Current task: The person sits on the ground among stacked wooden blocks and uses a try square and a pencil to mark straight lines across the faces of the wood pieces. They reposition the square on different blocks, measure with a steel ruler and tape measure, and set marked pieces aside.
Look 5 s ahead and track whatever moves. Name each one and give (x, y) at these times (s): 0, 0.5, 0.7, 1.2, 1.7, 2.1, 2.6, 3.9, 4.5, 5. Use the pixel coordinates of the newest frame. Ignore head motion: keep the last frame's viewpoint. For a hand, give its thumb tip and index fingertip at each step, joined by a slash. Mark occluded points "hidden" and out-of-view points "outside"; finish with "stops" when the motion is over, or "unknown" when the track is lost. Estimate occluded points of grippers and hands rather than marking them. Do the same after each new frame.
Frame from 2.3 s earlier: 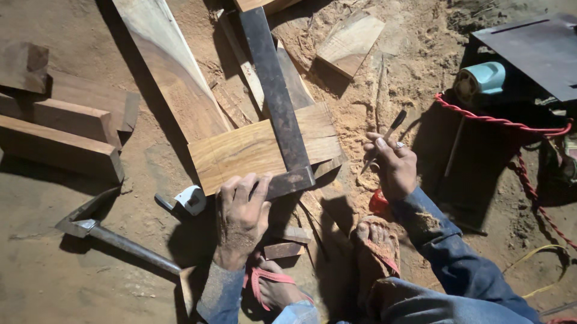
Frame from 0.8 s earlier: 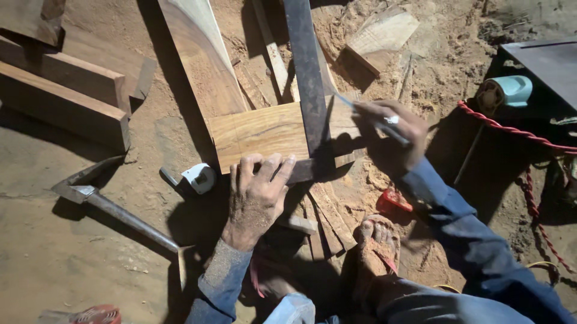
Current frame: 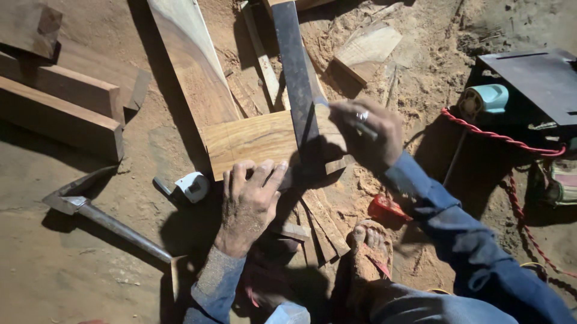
steel try square: (299, 101) (300, 103) (261, 113) (185, 147) (263, 117) (299, 109) (296, 110) (297, 111) (298, 106) (298, 105)
marking pen: (352, 122) (395, 147) (397, 148) (401, 148) (405, 149) (397, 164) (389, 167) (381, 143) (369, 190) (357, 149)
golden-brown wooden block: (270, 141) (270, 141) (270, 141) (325, 124) (405, 44) stops
left hand: (277, 195)/(284, 163) (276, 195)/(281, 166) (260, 208)/(258, 180) (228, 216)/(195, 203) (258, 213)/(260, 184) (279, 202)/(286, 174) (280, 202)/(285, 175) (283, 200)/(287, 172) stops
right hand: (333, 114)/(333, 105) (376, 145)/(374, 140) (357, 105)/(348, 105) (397, 101)/(392, 100) (389, 141)/(381, 136) (381, 164)/(376, 156) (375, 166)/(371, 159) (367, 136)/(368, 127) (349, 179)/(343, 172) (339, 144)/(330, 135)

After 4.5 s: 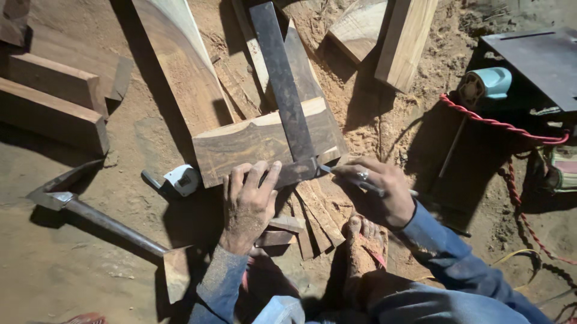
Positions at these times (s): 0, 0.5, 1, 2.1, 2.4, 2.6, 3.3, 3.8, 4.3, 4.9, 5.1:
steel try square: (288, 95) (287, 94) (290, 110) (279, 87) (292, 90) (294, 84) (233, 100) (227, 96) (222, 100) stops
marking pen: (362, 183) (350, 141) hidden hidden (248, 174) (267, 170) (215, 186) (160, 216) (169, 205) (161, 197) (167, 179)
left hand: (274, 192)/(277, 164) (274, 190)/(279, 161) (293, 181)/(294, 181) (298, 193)/(305, 184) (273, 171)/(255, 172) (278, 174)/(274, 170) (236, 181)/(243, 178) (172, 199)/(169, 191) (185, 192)/(181, 186) (163, 188)/(172, 171) (177, 157)/(171, 147)
right hand: (341, 172)/(335, 164) (331, 136)/(321, 126) (353, 178)/(356, 153) (318, 167)/(310, 159) (291, 178)/(291, 152) (297, 168)/(296, 152) (284, 177)/(276, 163) (284, 164)/(272, 153) (282, 164)/(269, 153) (279, 161)/(265, 151) (276, 164)/(264, 154)

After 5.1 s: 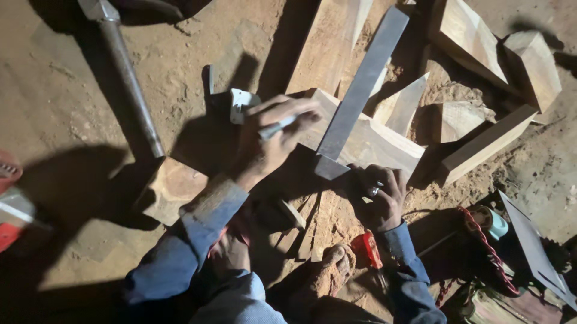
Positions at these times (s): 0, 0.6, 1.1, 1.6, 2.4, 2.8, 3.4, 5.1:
steel try square: (355, 99) (355, 101) (358, 101) (355, 93) (356, 89) (358, 86) (337, 109) (349, 134)
marking pen: (281, 125) (307, 182) (326, 138) (271, 174) (191, 163) (199, 173) (210, 188) hidden
small wooden offcut block: (171, 190) (171, 190) (171, 190) (171, 190) hidden hidden (213, 180) hidden
left hand: (311, 118)/(314, 105) (326, 170)/(322, 159) (339, 131)/(340, 115) (278, 175)/(276, 156) (214, 168)/(193, 135) (250, 148)/(216, 117) (244, 160)/(224, 133) unknown
right hand: (347, 181)/(351, 168) (344, 187)/(352, 170) (345, 189)/(353, 169) (353, 174)/(358, 164) (351, 174)/(356, 158) (356, 177)/(362, 158) (349, 199)/(345, 186) (337, 195)/(338, 179)

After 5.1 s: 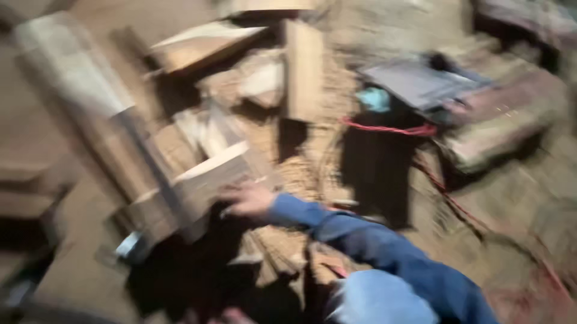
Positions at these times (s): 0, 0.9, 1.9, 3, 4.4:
steel try square: (164, 184) (222, 160) (368, 149) (270, 193) (157, 173)
marking pen: hidden (107, 292) (105, 143) (140, 245) (112, 283)
dark wooden block with pale edge: (198, 191) (198, 191) (181, 160) (194, 206) (190, 191)
right hand: (219, 219)/(203, 211) (264, 217)/(259, 190) (419, 212)/(405, 202) (270, 210)/(269, 182) (211, 223)/(198, 214)

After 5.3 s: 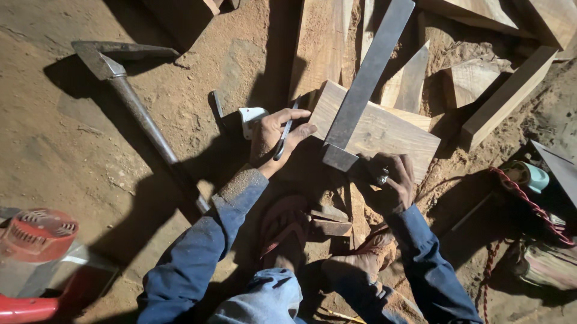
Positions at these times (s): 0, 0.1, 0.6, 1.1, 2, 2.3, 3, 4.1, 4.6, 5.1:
steel try square: (361, 90) (361, 91) (361, 90) (361, 88) (358, 94) (355, 94) (357, 96) (328, 175) (315, 184) (369, 132)
marking pen: (286, 131) (286, 132) (285, 132) (283, 130) (328, 110) (321, 140) (322, 136) (283, 276) (365, 223) (423, 185)
left hand: (319, 124)/(311, 110) (320, 124)/(312, 109) (322, 123)/(313, 108) (322, 121)/(312, 106) (346, 97)/(341, 93) (335, 129)/(335, 121) (336, 130)/(335, 125) (289, 267)/(300, 242) (292, 287)/(305, 246) (299, 211)/(330, 185)
right hand: (356, 173)/(362, 159) (356, 174)/(363, 158) (355, 169)/(361, 158) (356, 172)/(362, 161) (356, 182)/(360, 165) (360, 189)/(365, 175) (353, 184)/(353, 158) (325, 254)/(312, 239) (325, 210)/(329, 200) (410, 176)/(415, 168)

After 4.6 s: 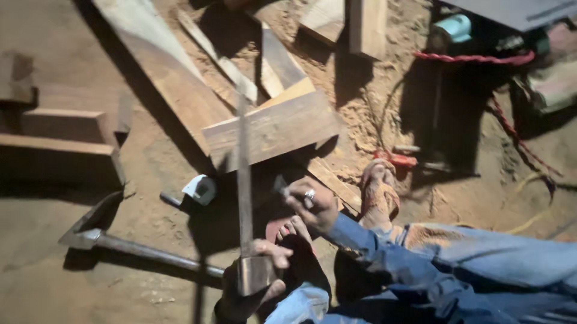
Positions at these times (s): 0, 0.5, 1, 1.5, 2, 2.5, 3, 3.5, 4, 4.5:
steel try square: (245, 193) (255, 123) (260, 100) (267, 100) (268, 98) (269, 98) (266, 91) (271, 96) (163, 172) (152, 211)
marking pen: (316, 186) (350, 114) (338, 113) (340, 113) (342, 113) (375, 113) (314, 110) (352, 149) (299, 110) (310, 95)
dark wooden block with pale edge: (272, 131) (272, 131) (272, 131) (272, 131) (272, 131) (272, 131) (272, 131) (272, 131) (260, 128) (263, 96)
left hand: (285, 279)/(272, 243) (261, 218)/(257, 185) (268, 185)/(263, 156) (274, 183)/(270, 153) (273, 183)/(271, 153) (276, 182)/(272, 152) (276, 180)/(273, 150) (276, 180)/(273, 151) (220, 210)/(198, 203) (212, 231)/(192, 228)
right hand: (290, 198)/(284, 189) (331, 118)/(333, 107) (318, 119)/(319, 110) (324, 118)/(320, 112) (324, 115)/(320, 108) (366, 101)/(350, 99) (292, 100)/(283, 89) (325, 144)/(319, 139) (309, 120)/(290, 99) (303, 101)/(304, 77)

